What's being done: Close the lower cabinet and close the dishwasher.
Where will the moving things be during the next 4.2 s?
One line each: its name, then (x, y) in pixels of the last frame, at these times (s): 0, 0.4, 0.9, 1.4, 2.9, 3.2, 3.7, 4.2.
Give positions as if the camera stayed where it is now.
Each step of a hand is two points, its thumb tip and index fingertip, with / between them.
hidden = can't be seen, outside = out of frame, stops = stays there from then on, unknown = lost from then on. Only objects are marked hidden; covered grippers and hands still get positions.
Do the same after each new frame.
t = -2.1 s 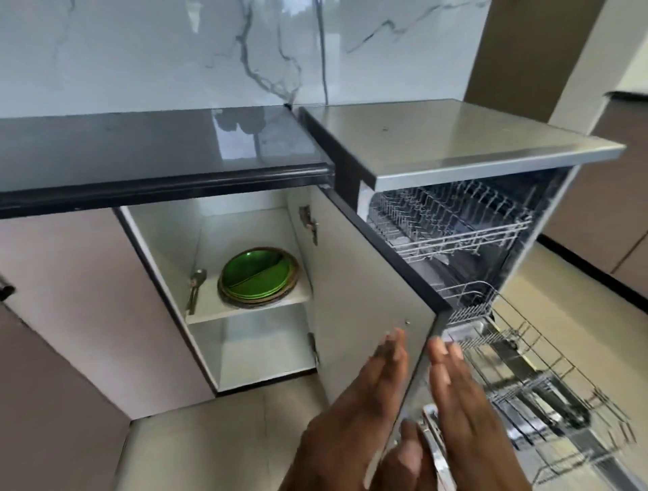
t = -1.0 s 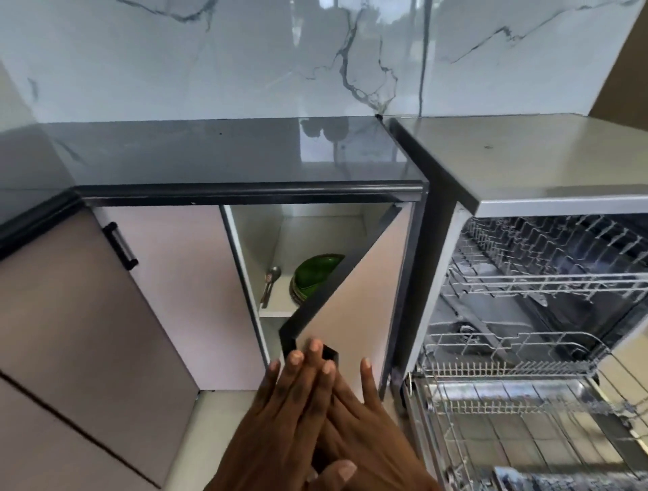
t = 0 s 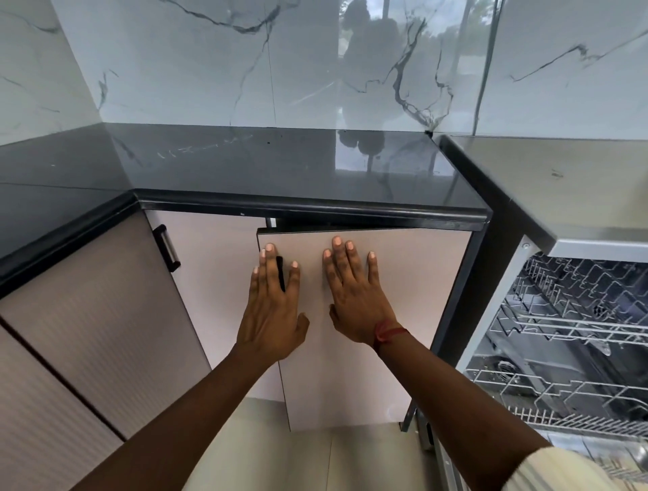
lower wire dishwasher rack: (567, 425) (567, 425) (567, 425) (567, 425) outside (616, 455) (570, 398) (550, 374)
left hand: (306, 316)/(291, 263) (316, 284)/(299, 237) (313, 294)/(299, 242) (404, 377)/(402, 316) outside outside (518, 490)/(548, 455) (503, 440)/(525, 406)
right hand: (334, 300)/(331, 252) (324, 287)/(328, 235) (342, 287)/(336, 246) (417, 384)/(427, 325) outside outside outside/(593, 439) (572, 440)/(566, 391)

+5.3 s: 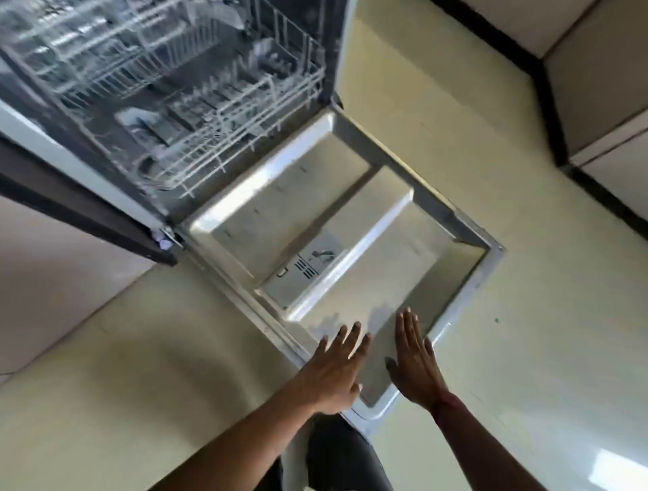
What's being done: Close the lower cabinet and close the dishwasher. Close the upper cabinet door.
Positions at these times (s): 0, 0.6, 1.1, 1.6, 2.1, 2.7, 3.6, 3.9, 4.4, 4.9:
silver dishwasher door: (344, 253) (338, 244) (352, 251) (373, 240) (390, 153) (268, 1) (242, 6) outside outside outside
left hand: (360, 381)/(369, 332) (387, 436)/(405, 393) (392, 481)/(394, 470) outside/(461, 473) (366, 452)/(378, 336) unknown
right hand: (388, 357)/(405, 315) (416, 379)/(396, 384) (419, 384)/(390, 401) (495, 415)/(472, 391) (379, 415)/(410, 305) unknown

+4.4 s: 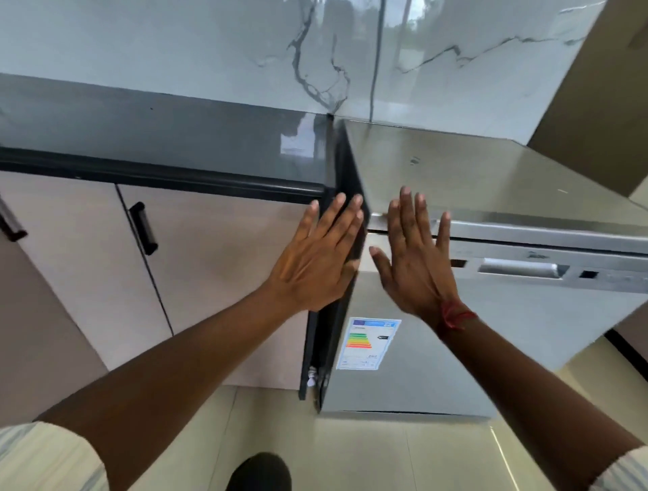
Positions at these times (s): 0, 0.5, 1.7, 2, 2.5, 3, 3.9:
left hand: (358, 257)/(358, 209) outside outside unknown
right hand: (375, 246)/(395, 202) (281, 15)/outside unknown

